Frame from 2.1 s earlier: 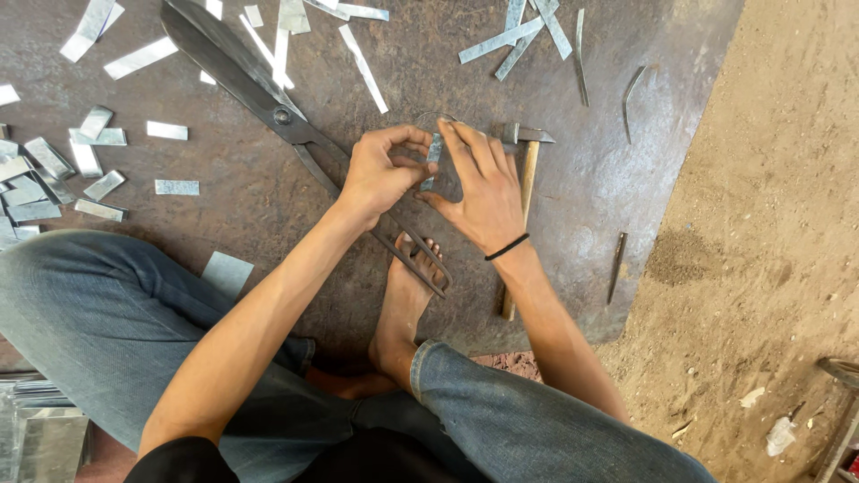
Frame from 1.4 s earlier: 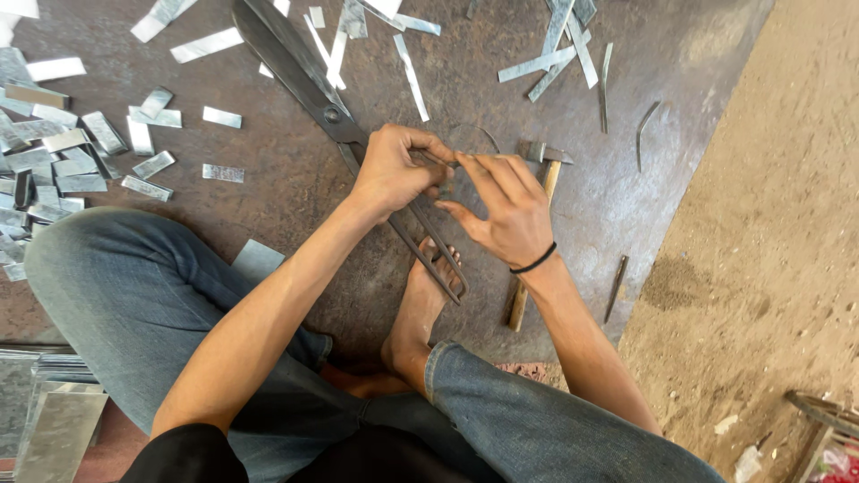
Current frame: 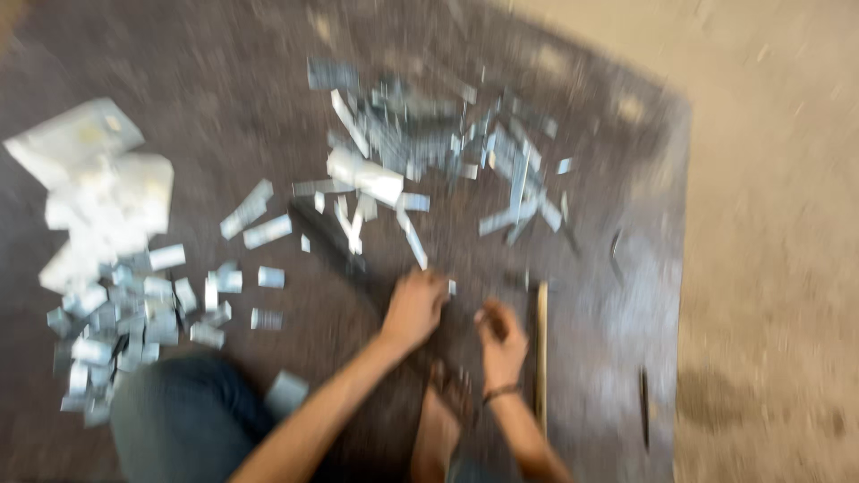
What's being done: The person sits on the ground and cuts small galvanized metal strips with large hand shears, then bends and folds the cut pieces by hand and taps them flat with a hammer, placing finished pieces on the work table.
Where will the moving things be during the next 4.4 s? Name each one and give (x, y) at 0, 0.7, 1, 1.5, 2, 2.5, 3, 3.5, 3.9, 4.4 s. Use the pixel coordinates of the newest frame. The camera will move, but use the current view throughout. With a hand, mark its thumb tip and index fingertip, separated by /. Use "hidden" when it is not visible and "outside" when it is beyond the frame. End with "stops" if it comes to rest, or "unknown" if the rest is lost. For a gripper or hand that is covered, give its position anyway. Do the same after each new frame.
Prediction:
wooden-handled hammer: (542, 349) (546, 333) (505, 332) (531, 334) (534, 341) (549, 305) stops
small folded metal piece: (450, 287) (444, 289) (445, 290) (445, 290) (466, 307) (490, 326) (483, 333) (478, 336) (478, 335) (473, 309)
left hand: (444, 296)/(453, 278) (428, 314)/(440, 291) (431, 309)/(441, 295) (429, 311)/(440, 297) (444, 298)/(445, 292) (482, 330)/(483, 327) (480, 333)/(484, 325) (473, 332)/(478, 325) (473, 333)/(475, 325) (468, 308)/(469, 301)
right hand: (477, 314)/(486, 298) (537, 394)/(547, 387) (515, 386)/(524, 384) (526, 383)/(534, 381) (534, 386)/(538, 388) (488, 342)/(499, 308) (480, 351)/(485, 317) (482, 353)/(485, 318) (481, 358)/(481, 317) (488, 331)/(487, 315)

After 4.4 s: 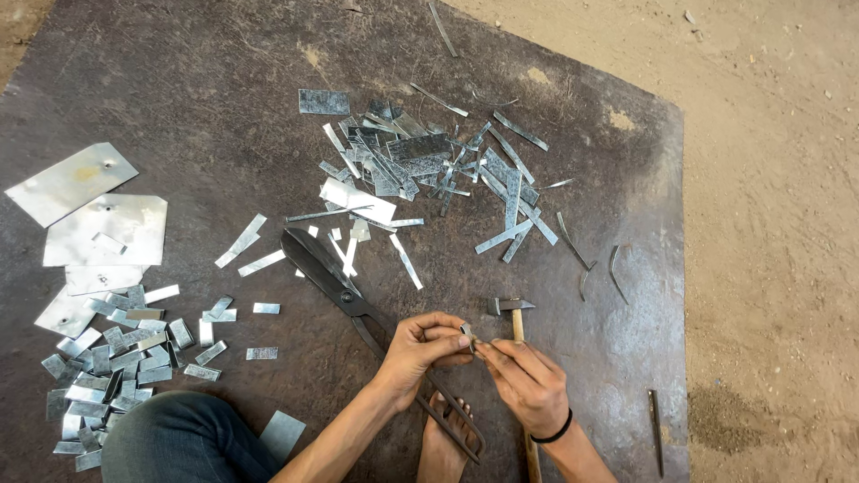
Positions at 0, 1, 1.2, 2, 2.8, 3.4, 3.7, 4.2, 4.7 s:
small folded metal piece: (468, 337) (462, 325) (464, 330) (481, 374) (480, 404) (477, 361) (469, 340) (440, 327) (440, 328)
left hand: (463, 336)/(465, 328) (461, 341)/(458, 322) (462, 342)/(462, 324) (477, 382)/(479, 359) (476, 406)/(473, 396) (469, 384)/(469, 372) (462, 354)/(462, 335) (436, 337)/(440, 312) (433, 338)/(434, 316)
right hand: (485, 360)/(483, 344) (479, 350)/(475, 328) (480, 348)/(475, 328) (491, 378)/(493, 370) (494, 404)/(506, 374) (492, 376)/(486, 353) (478, 349)/(475, 336) (454, 331)/(447, 322) (454, 337)/(461, 321)

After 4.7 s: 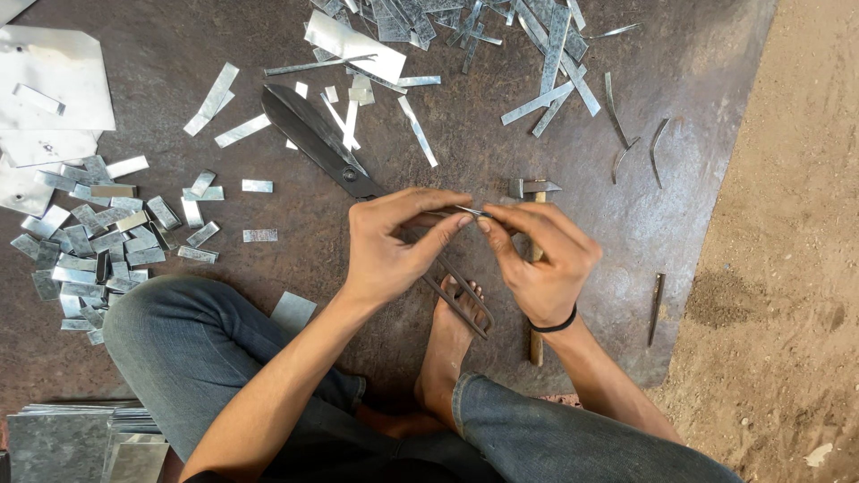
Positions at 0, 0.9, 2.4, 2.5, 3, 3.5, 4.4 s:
wooden-handled hammer: (537, 255) (546, 251) (488, 223) (483, 223) (482, 222) (475, 219) (473, 210)
small folded metal piece: (470, 211) (448, 172) (441, 169) (438, 170) (439, 167) (434, 169) (443, 142)
left hand: (461, 222)/(463, 196) (427, 189)/(446, 153) (428, 177)/(417, 127) (429, 177)/(418, 127) (430, 174)/(415, 122) (430, 173)/(418, 119) (435, 157)/(431, 115)
right hand: (485, 221)/(495, 203) (538, 269)/(550, 271) (496, 258)/(505, 227) (492, 257)/(501, 227) (492, 255)/(499, 224) (488, 252)/(493, 221) (479, 244)/(487, 209)

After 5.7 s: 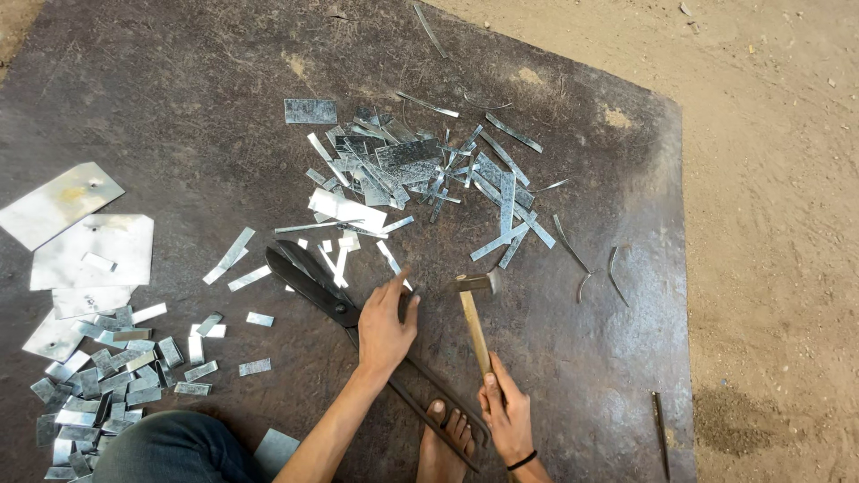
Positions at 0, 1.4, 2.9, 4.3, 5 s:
wooden-handled hammer: (478, 338) (418, 399) stops
large hand shears: (348, 315) (342, 324) (324, 326) (345, 323) (327, 327)
small folded metal piece: (417, 290) (254, 242) hidden hidden hidden
left hand: (415, 302)/(406, 270) (238, 253)/(235, 252) (388, 338)/(387, 330) (254, 284)/(249, 278) (357, 325)/(350, 319)
right hand: (490, 379)/(492, 356) (417, 435)/(436, 385) (377, 369)/(392, 312) (362, 372)/(361, 356) (357, 369)/(346, 298)

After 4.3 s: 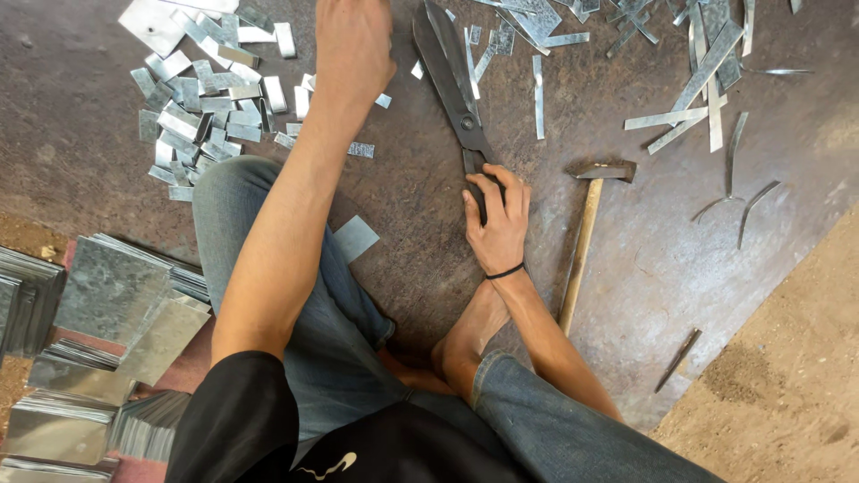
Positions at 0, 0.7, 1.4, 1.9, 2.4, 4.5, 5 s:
large hand shears: (471, 136) (473, 131) (473, 131) (473, 131) (478, 133) (515, 149) (516, 148)
short galvanized metal piece: hidden (492, 162) (506, 139) (454, 172) hidden hidden hidden
left hand: (383, 44)/(382, 33) (499, 143)/(495, 133) (505, 141)/(509, 135) unknown
right hand: (467, 195)/(474, 179) (478, 192)/(509, 105) (504, 165)/(527, 129) (462, 171)/(467, 156) (482, 176)/(508, 134) (494, 186)/(531, 162) (498, 187)/(527, 160)

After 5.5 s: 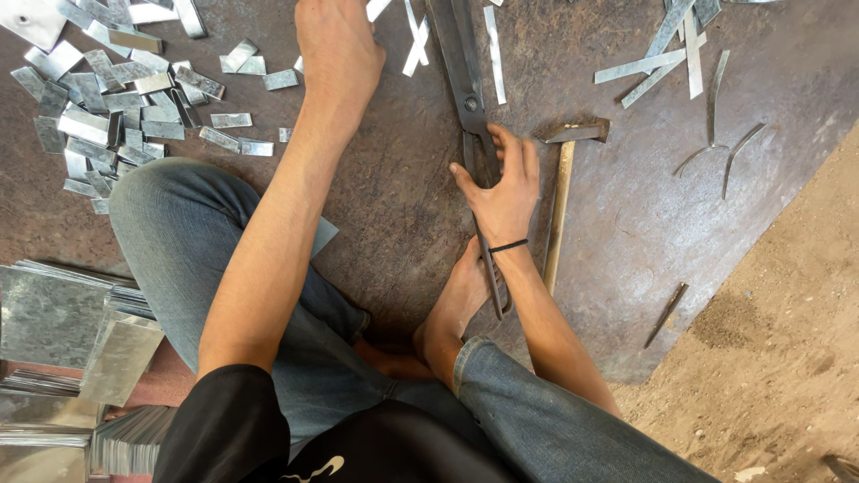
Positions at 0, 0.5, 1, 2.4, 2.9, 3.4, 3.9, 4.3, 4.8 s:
wooden-handled hammer: (560, 208) (560, 208) (560, 208) (560, 208) (560, 208) (560, 208) (576, 207) (557, 146) (565, 166)
large hand shears: (472, 118) (487, 133) (489, 136) (465, 141) stops
long galvanized metal strip: (495, 55) (495, 55) (495, 55) (495, 55) (517, 56) (485, 70) (516, 73) (524, 87) (525, 85)
narrow galvanized metal piece: hidden (390, 7) (476, 143) hidden hidden hidden hidden hidden hidden
left hand: (367, 29)/outside (378, 35)/(380, 8) (482, 126)/(470, 117) outside outside (489, 104)/(487, 98) (501, 149)/(507, 114) (493, 146)/(510, 118) (502, 142)/(510, 121)
right hand: (454, 167)/(491, 132) (462, 173)/(508, 145) (460, 172)/(488, 80) (452, 147)/(487, 120) (526, 101)/(530, 99) (509, 134)/(504, 126) (568, 223)/(579, 228) (561, 180)/(559, 187) (564, 187)/(546, 202)

